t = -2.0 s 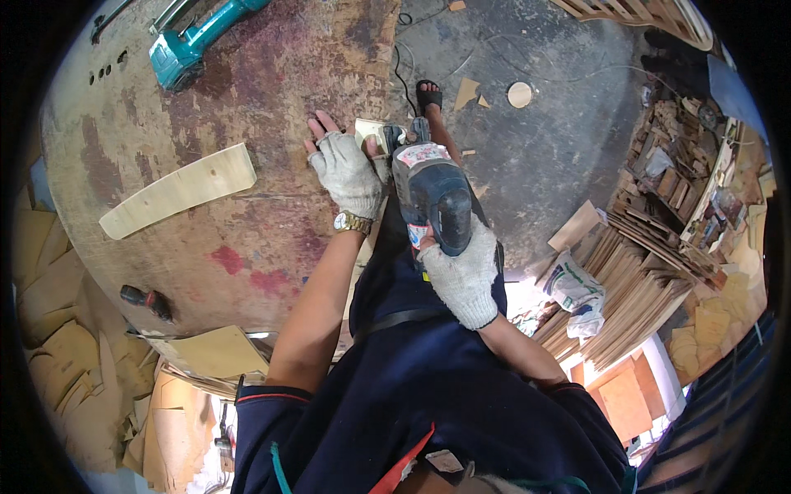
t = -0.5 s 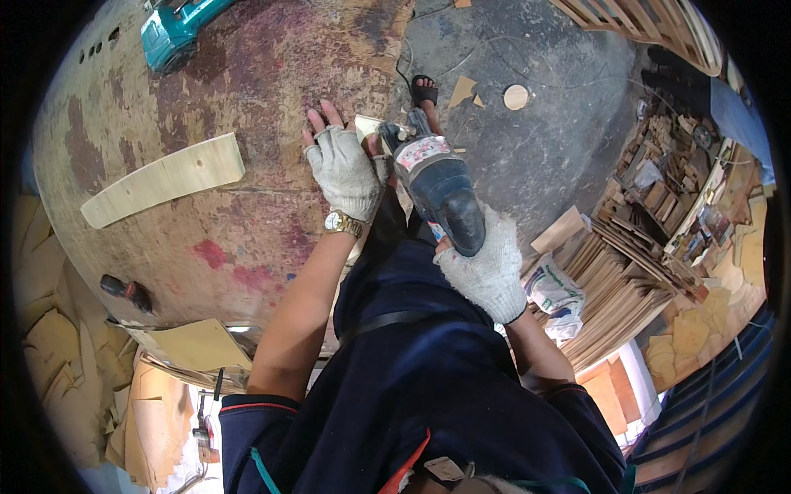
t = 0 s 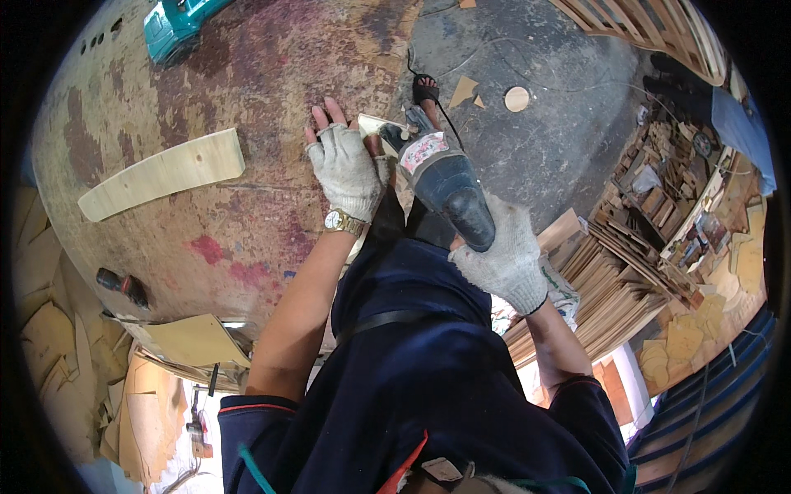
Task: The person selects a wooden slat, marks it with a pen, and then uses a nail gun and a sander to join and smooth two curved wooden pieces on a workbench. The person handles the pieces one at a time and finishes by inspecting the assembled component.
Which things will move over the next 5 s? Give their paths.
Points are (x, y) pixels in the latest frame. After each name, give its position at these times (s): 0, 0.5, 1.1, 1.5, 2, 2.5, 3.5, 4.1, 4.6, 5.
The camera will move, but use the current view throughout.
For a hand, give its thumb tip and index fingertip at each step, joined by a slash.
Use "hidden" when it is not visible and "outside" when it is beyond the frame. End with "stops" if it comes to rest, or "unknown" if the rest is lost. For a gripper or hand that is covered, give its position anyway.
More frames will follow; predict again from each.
dark blue electric jigsaw: (440, 183) (440, 178) (455, 160) outside hidden hidden hidden hidden hidden hidden
wooden slat with rounded corners and dark smudges: (371, 185) (373, 192) (330, 229) (334, 240) (343, 235) (340, 222) (282, 262) (248, 343) (249, 316) (231, 307)
left hand: (371, 137)/(349, 118) (367, 141)/(351, 115) (374, 129)/(351, 100) (375, 126)/(350, 109) (353, 190)/(347, 218) (325, 167)/(363, 204) (308, 249)/(304, 255) (282, 321)/(269, 330) (330, 301)/(293, 329) (334, 299)/(285, 328)
right hand: (463, 238)/(468, 202) (466, 237)/(469, 191) (487, 205)/(492, 168) outside unknown

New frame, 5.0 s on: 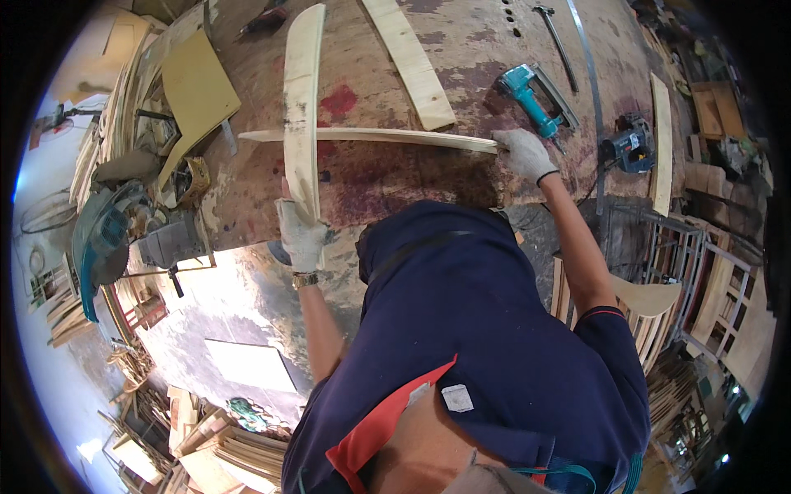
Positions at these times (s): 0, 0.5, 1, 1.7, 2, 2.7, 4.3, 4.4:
wooden slat with rounded corners and dark smudges: (300, 123) (429, 124) (412, 119) (393, 116) (389, 117) (395, 118) stops
curved wooden slat with angled end: (374, 136) (440, 144) (384, 138) (387, 136) (381, 138) (392, 139) stops
left hand: (320, 220)/(284, 180) (330, 158)/(343, 122) (322, 141)/(348, 97) (284, 147)/(275, 134) (278, 147)/(266, 130) (267, 148)/(268, 134) (265, 159)/(270, 142) (265, 158)/(271, 141)
right hand: (501, 150)/(500, 143) (501, 153)/(498, 149) (516, 133)/(507, 130) (517, 122)/(509, 121) (507, 123)/(498, 121) (509, 127)/(503, 136) (508, 142)/(504, 147) (509, 141)/(504, 146)

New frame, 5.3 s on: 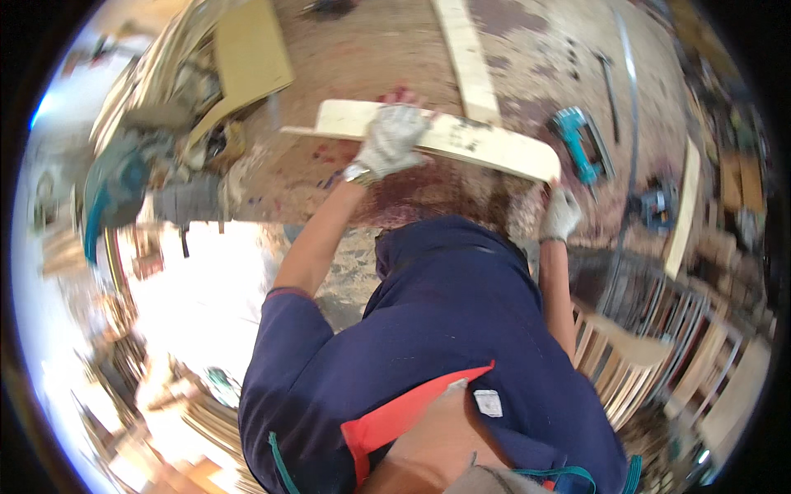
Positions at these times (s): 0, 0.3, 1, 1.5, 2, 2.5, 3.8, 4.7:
curved wooden slat with angled end: (426, 151) (434, 148) (443, 147) (443, 147) (443, 149) (433, 148) stops
left hand: (423, 159)/(434, 109) (432, 145)/(448, 116) (434, 147)/(451, 115) (438, 147)/(453, 113) (437, 146)/(452, 112) (429, 140)/(448, 110) (451, 131)/(435, 109) (446, 131)/(438, 118)
right hand: (555, 179)/(549, 181) (560, 179)/(556, 180) (563, 179)/(557, 181) (562, 182)/(557, 184) (561, 181)/(557, 183) (557, 184)/(552, 188) (578, 78)/(569, 81) (452, 135)/(466, 133)

